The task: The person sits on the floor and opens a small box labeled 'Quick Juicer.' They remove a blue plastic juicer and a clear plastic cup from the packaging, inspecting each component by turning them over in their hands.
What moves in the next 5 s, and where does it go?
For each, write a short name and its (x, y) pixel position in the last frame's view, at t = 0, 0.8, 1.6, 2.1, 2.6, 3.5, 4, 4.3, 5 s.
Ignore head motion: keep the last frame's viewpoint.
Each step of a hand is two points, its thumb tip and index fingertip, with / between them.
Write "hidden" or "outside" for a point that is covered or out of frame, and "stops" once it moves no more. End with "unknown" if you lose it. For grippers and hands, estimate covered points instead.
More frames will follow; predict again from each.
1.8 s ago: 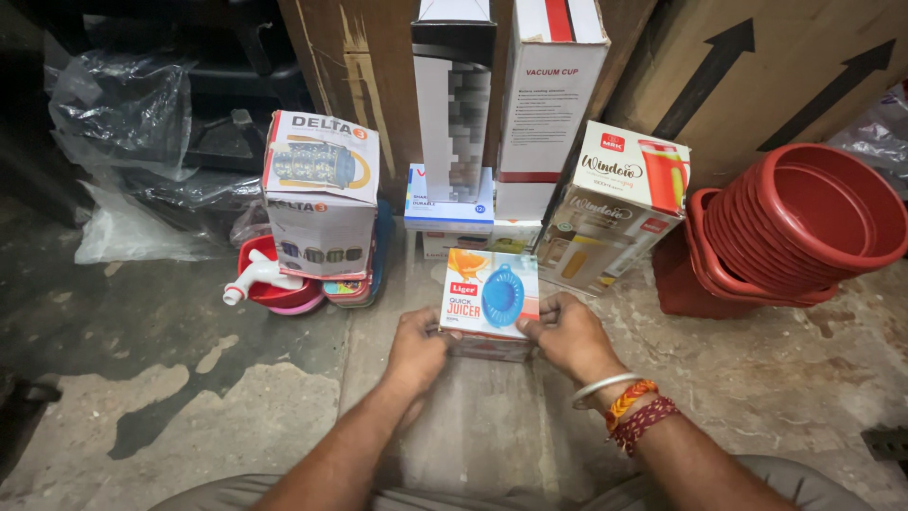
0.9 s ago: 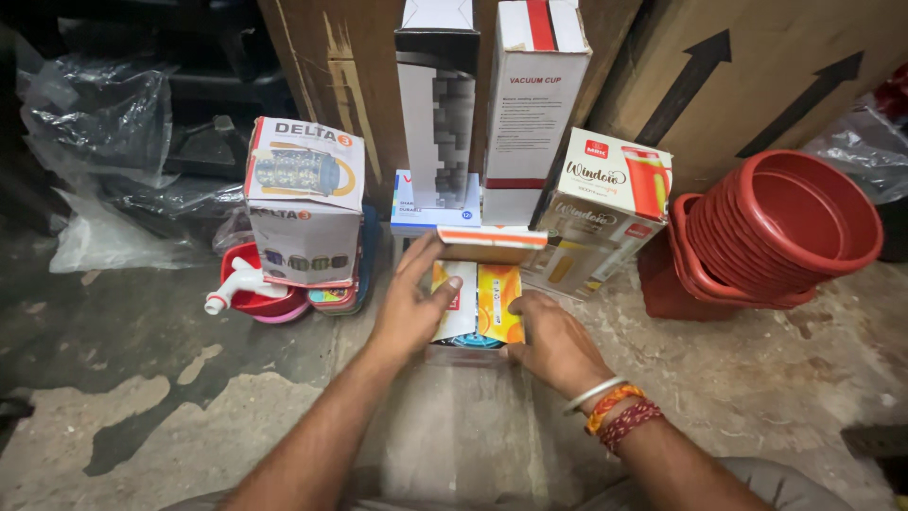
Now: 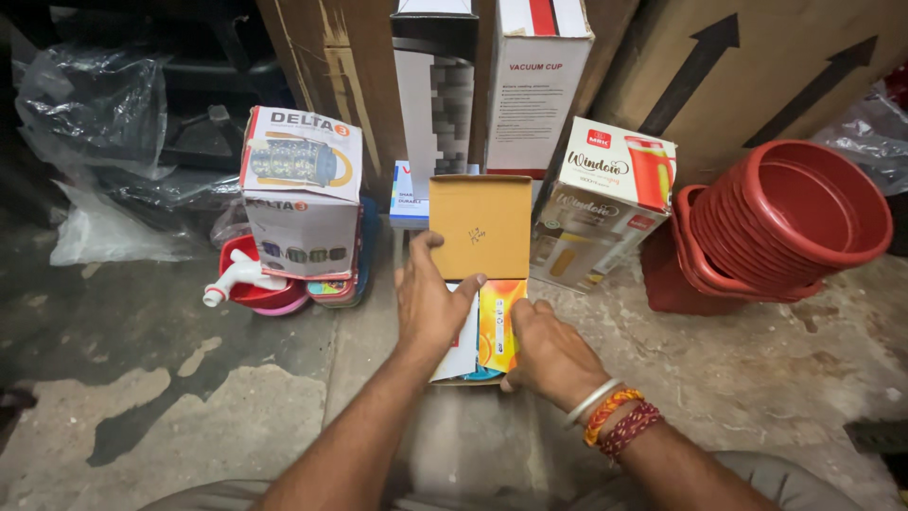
Quick Juicer cardboard box: (480, 305) (477, 293) (470, 300) (473, 298) (479, 298) (466, 289) (462, 282) (449, 268) (474, 312)
blue plastic juicer top: (482, 373) (482, 373) (482, 373) (482, 373) (482, 373) (428, 302) (388, 311) (394, 306) (449, 302)
clear plastic wrapping bag: hidden (459, 313) (459, 313) (459, 313) (459, 313) (449, 314) (435, 315) (431, 320) (464, 298)
left hand: (482, 279)/(436, 237) (416, 266)/(413, 229) (413, 293)/(410, 246) (411, 291)/(408, 257) (409, 296)/(427, 248) (417, 301)/(415, 246) (422, 276)/(415, 238) (430, 271)/(427, 247) (454, 320)/(405, 251)
right hand: (510, 388)/(523, 328) (497, 354)/(521, 323) (487, 330)/(496, 283) (504, 301)/(515, 291) (563, 295)/(549, 302) (471, 318)/(474, 315) (465, 322)/(461, 308) (461, 337)/(456, 333) (495, 287)/(498, 284)

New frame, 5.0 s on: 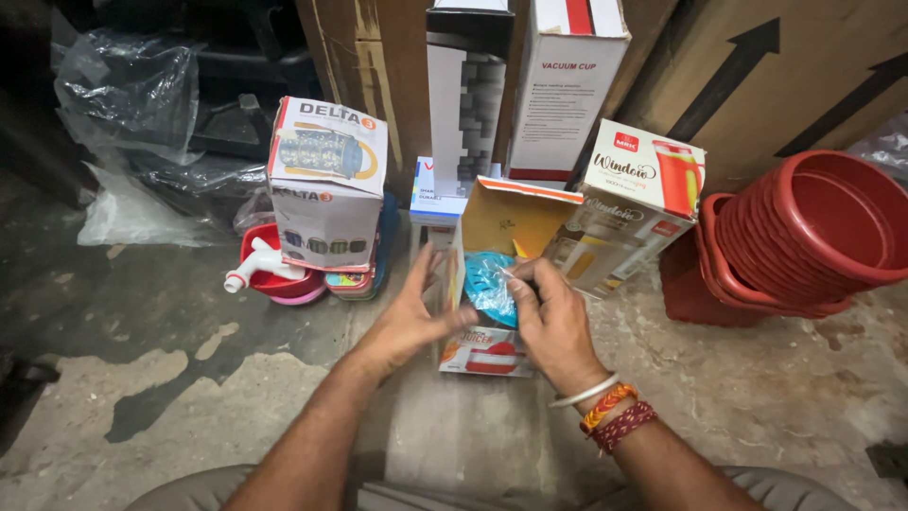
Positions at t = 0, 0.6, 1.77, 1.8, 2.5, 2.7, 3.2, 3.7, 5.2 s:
Quick Juicer cardboard box: (491, 305) (483, 294) (470, 301) (468, 301) (462, 282) (471, 282) (481, 304) (479, 293) (439, 244)
blue plastic juicer top: (492, 287) (484, 292) (581, 232) (589, 229) (527, 262) (563, 252) (651, 241) (602, 235) (485, 270)
clear plastic cup: hidden hidden (539, 264) (546, 261) (514, 304) (534, 286) (617, 270) (565, 260) (471, 301)
clear plastic wrapping bag: (491, 288) (485, 301) (555, 250) (563, 247) (517, 287) (544, 272) (630, 258) (578, 249) (471, 286)
left hand: (471, 312)/(423, 242) (481, 361)/(422, 248) (460, 364)/(426, 258) (457, 362)/(428, 259) (449, 294)/(416, 237) (451, 275)/(396, 198) (463, 276)/(454, 259) (471, 322)/(468, 290) (420, 254)/(415, 250)
right hand: (514, 282)/(517, 279) (505, 297)/(503, 292) (645, 214)/(650, 204) (655, 210)/(657, 204) (550, 252)/(553, 252) (600, 230)/(599, 236) (715, 201)/(707, 206) (656, 208)/(649, 209) (519, 258)/(513, 249)

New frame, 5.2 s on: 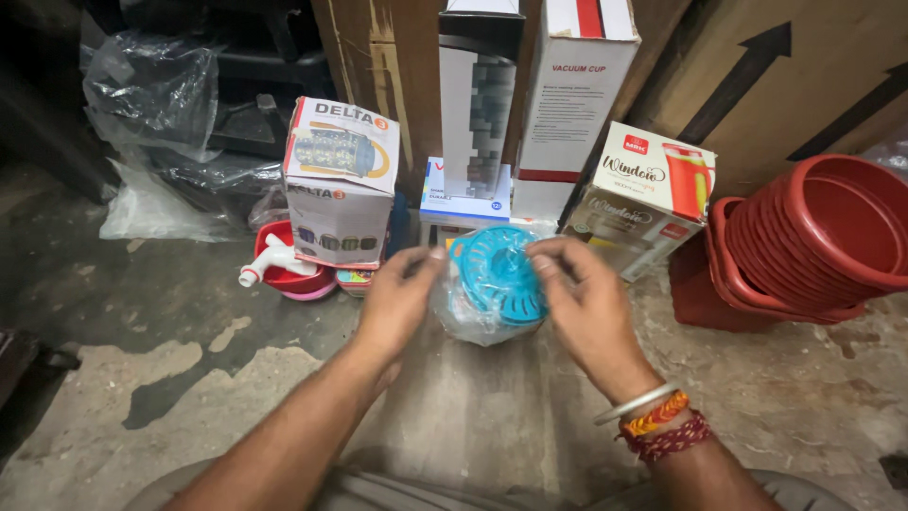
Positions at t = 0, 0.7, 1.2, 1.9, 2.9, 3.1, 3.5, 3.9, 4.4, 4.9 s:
blue plastic juicer top: (504, 273) (513, 283) (502, 273) (470, 266) (502, 295) (507, 298) (526, 289) (577, 248) (636, 218) (582, 246)
clear plastic cup: (485, 304) (490, 309) (489, 304) (487, 302) (500, 319) (503, 320) (510, 306) (541, 265) (583, 229) (531, 258)
clear plastic wrapping bag: (490, 288) (495, 288) (505, 272) (512, 267) (525, 293) (519, 297) (502, 291) (493, 268) (453, 307) (437, 388)
left hand: (436, 256)/(431, 252) (448, 267)/(457, 276) (455, 258)/(457, 241) (431, 249)/(463, 247) (444, 261)/(469, 256) (443, 263)/(469, 260) (409, 258)/(433, 261) (384, 241)/(398, 244) (388, 267)/(397, 240) (408, 327)/(398, 315)
right hand: (535, 263)/(529, 254) (541, 271)/(539, 259) (580, 239)/(545, 243) (608, 229)/(574, 243) (532, 288)/(517, 278) (527, 292)/(516, 285) (553, 286)/(541, 277) (600, 252)/(587, 248) (646, 230)/(626, 207) (597, 255)/(585, 244)

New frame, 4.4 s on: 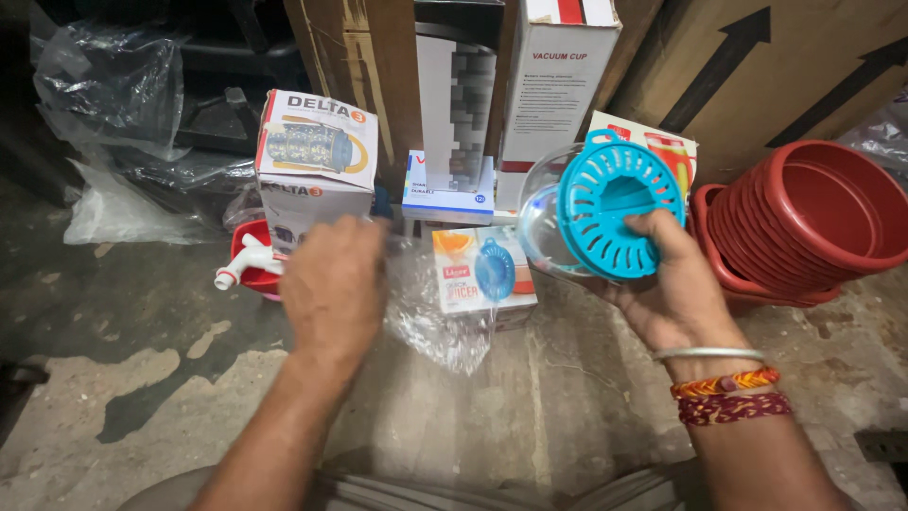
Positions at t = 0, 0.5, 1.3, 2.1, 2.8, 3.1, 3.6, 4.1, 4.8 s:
blue plastic juicer top: (621, 207) (568, 237) (519, 267) (541, 250) (530, 235) (504, 241) (508, 234) (511, 268) (517, 278)
clear plastic cup: (567, 220) (517, 250) (470, 262) (460, 255) (424, 240) stops
clear plastic wrapping bag: (433, 305) (423, 387) (325, 346) stops
left hand: (370, 263)/(379, 236) (395, 323)/(385, 311) (450, 278)/(447, 260) (418, 258)/(430, 271) (420, 274)/(446, 293) (462, 261)/(482, 240) (459, 251)/(481, 235) (501, 288)/(508, 258) (502, 289)/(519, 274)
right hand: (632, 219)/(612, 196) (583, 246)/(571, 235) (540, 267)/(533, 250) (552, 260)/(515, 261) (548, 241)/(528, 229) (529, 247)/(519, 226) (488, 309)/(502, 245) (506, 312)/(499, 278) (504, 320)/(503, 278)

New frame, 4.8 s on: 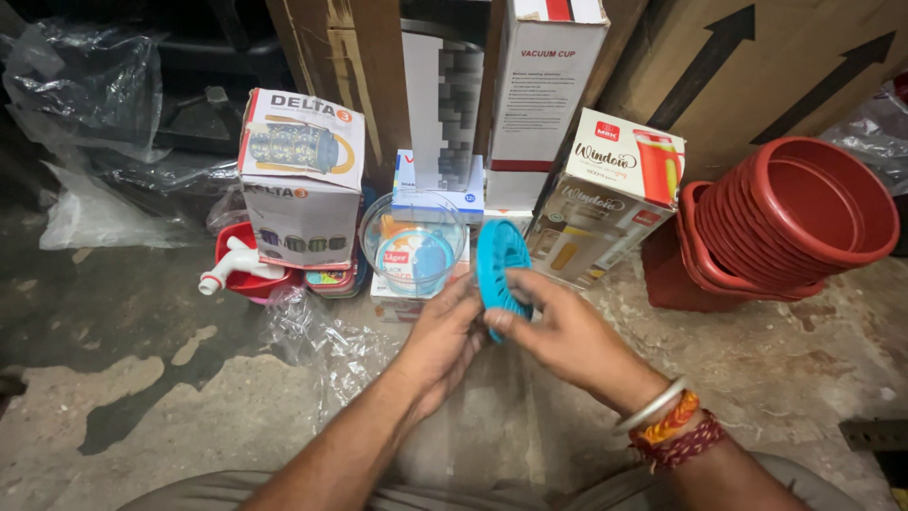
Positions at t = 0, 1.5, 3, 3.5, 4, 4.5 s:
blue plastic juicer top: (502, 275) (517, 302) (476, 261) (467, 258) (492, 275) (509, 277)
left hand: (488, 286)/(504, 271) (475, 291)/(484, 309) (448, 229)/(459, 217) (443, 224)/(462, 216) (449, 245)/(471, 235) (457, 261)/(489, 256)
right hand: (490, 317)/(488, 275) (544, 275)/(538, 273) (512, 264)/(496, 252) (508, 254)/(485, 256) (533, 249)/(507, 246) (559, 237)/(568, 210)

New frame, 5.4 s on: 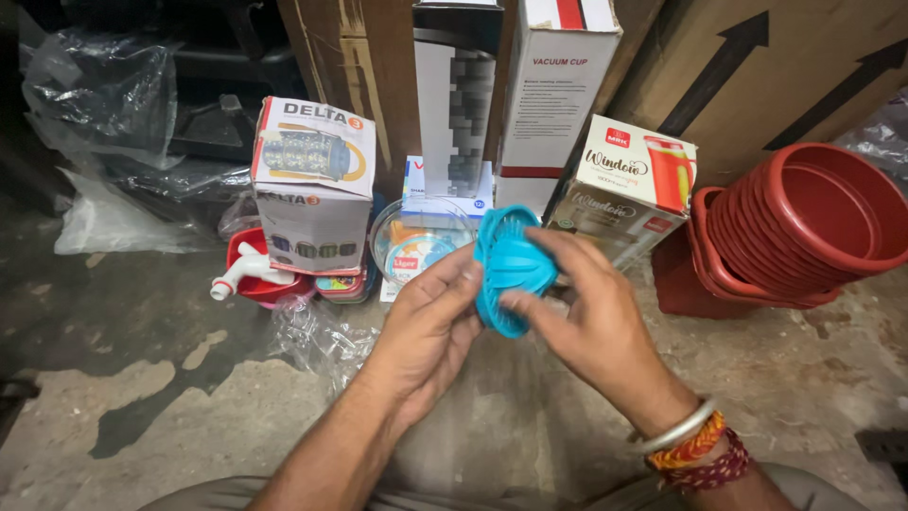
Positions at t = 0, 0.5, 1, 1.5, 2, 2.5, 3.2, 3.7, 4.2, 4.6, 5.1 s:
blue plastic juicer top: (512, 270) (516, 276) (512, 265) (510, 278) (504, 266) (536, 276) (514, 268) (508, 272) (510, 264) (504, 232) (444, 204)
left hand: (471, 264)/(503, 247) (486, 272)/(514, 259) (484, 271)/(511, 254) (487, 278)/(515, 270) (479, 272)/(497, 275) (486, 288)/(475, 267) (484, 282)/(510, 274) (460, 270)/(489, 271) (458, 266)/(485, 267) (439, 256)/(461, 248) (383, 212)/(414, 201)
right hand: (511, 299)/(526, 232) (520, 294)/(531, 250) (523, 295)/(521, 238) (511, 309)/(512, 246) (513, 309)/(511, 282) (590, 246)/(564, 240) (506, 295)/(531, 224) (487, 301)/(533, 209) (498, 321)/(537, 228) (430, 358)/(457, 243) (427, 276)/(474, 171)

